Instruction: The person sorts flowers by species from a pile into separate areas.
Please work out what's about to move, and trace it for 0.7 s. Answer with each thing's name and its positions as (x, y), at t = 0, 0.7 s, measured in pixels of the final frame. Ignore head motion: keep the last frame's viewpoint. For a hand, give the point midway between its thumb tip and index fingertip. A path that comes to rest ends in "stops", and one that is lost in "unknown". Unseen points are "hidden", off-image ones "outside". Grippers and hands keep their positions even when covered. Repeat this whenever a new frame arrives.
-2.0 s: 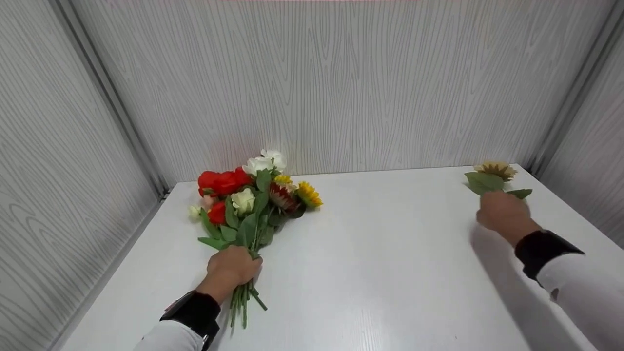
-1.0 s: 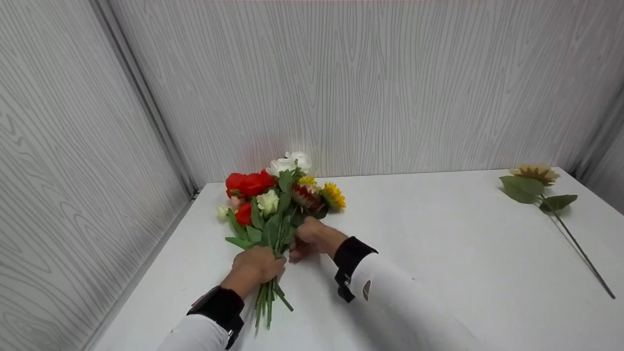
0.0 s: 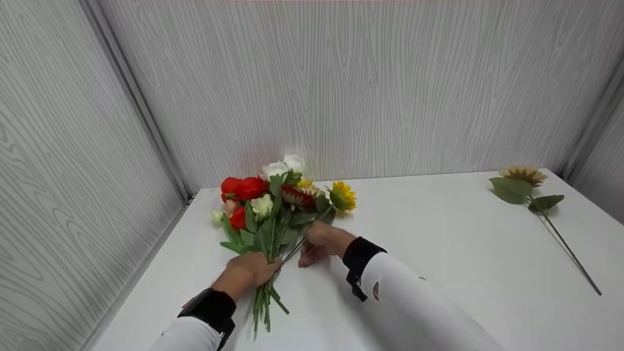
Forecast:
yellow sunflower: (342, 197) (354, 186)
right hand: (298, 237) (327, 231)

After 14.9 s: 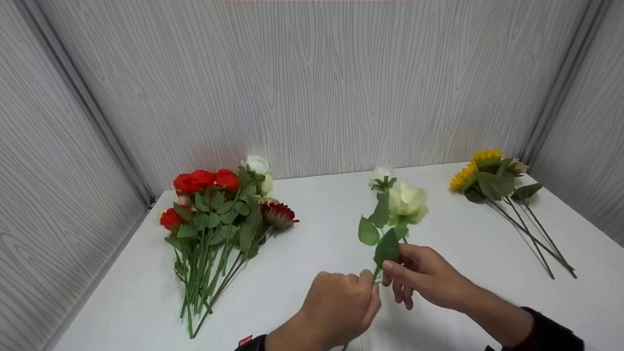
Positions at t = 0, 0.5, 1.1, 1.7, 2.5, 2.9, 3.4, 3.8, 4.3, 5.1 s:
cream rose: (407, 202) (414, 198) (463, 177) (404, 149) (412, 130) (411, 151) (410, 155) (410, 189) stops
left hand: (362, 286) (370, 292) (366, 295) (375, 312) (314, 276) (230, 257) (153, 253) (173, 265) (181, 248) (172, 254)
right hand: (377, 262) (384, 259) (417, 215) (389, 241) (401, 248) (421, 244) (426, 240) (425, 259) stops

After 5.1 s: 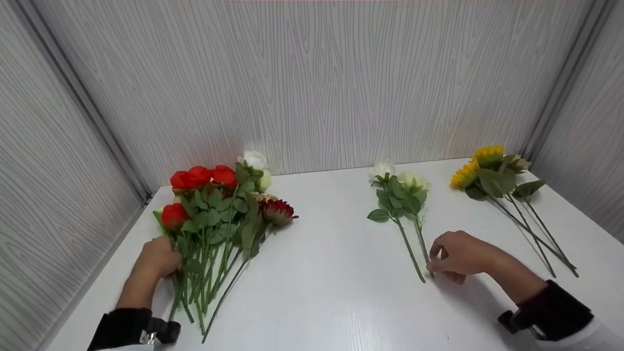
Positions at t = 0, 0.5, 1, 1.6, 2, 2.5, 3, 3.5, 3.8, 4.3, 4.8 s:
white tulip: (159, 212) (164, 163) (289, 142) (325, 191) (321, 192) (299, 193) (299, 193) (299, 193) (299, 193) (299, 193) hidden
dark red sunflower: (278, 212) (278, 212) (278, 212) (278, 212) (278, 212) (278, 212) (275, 210) (291, 170) (306, 157) (333, 162) (307, 166)
left hand: (169, 252) (165, 210) (272, 202) (320, 234) (316, 240) (266, 251) (233, 264) (256, 248) (284, 243) (333, 265) (351, 267)
right hand: (424, 260) (424, 262) (426, 266) (428, 267) (428, 267) (428, 268) (428, 268) (426, 247) (415, 257) (388, 293) (370, 324)

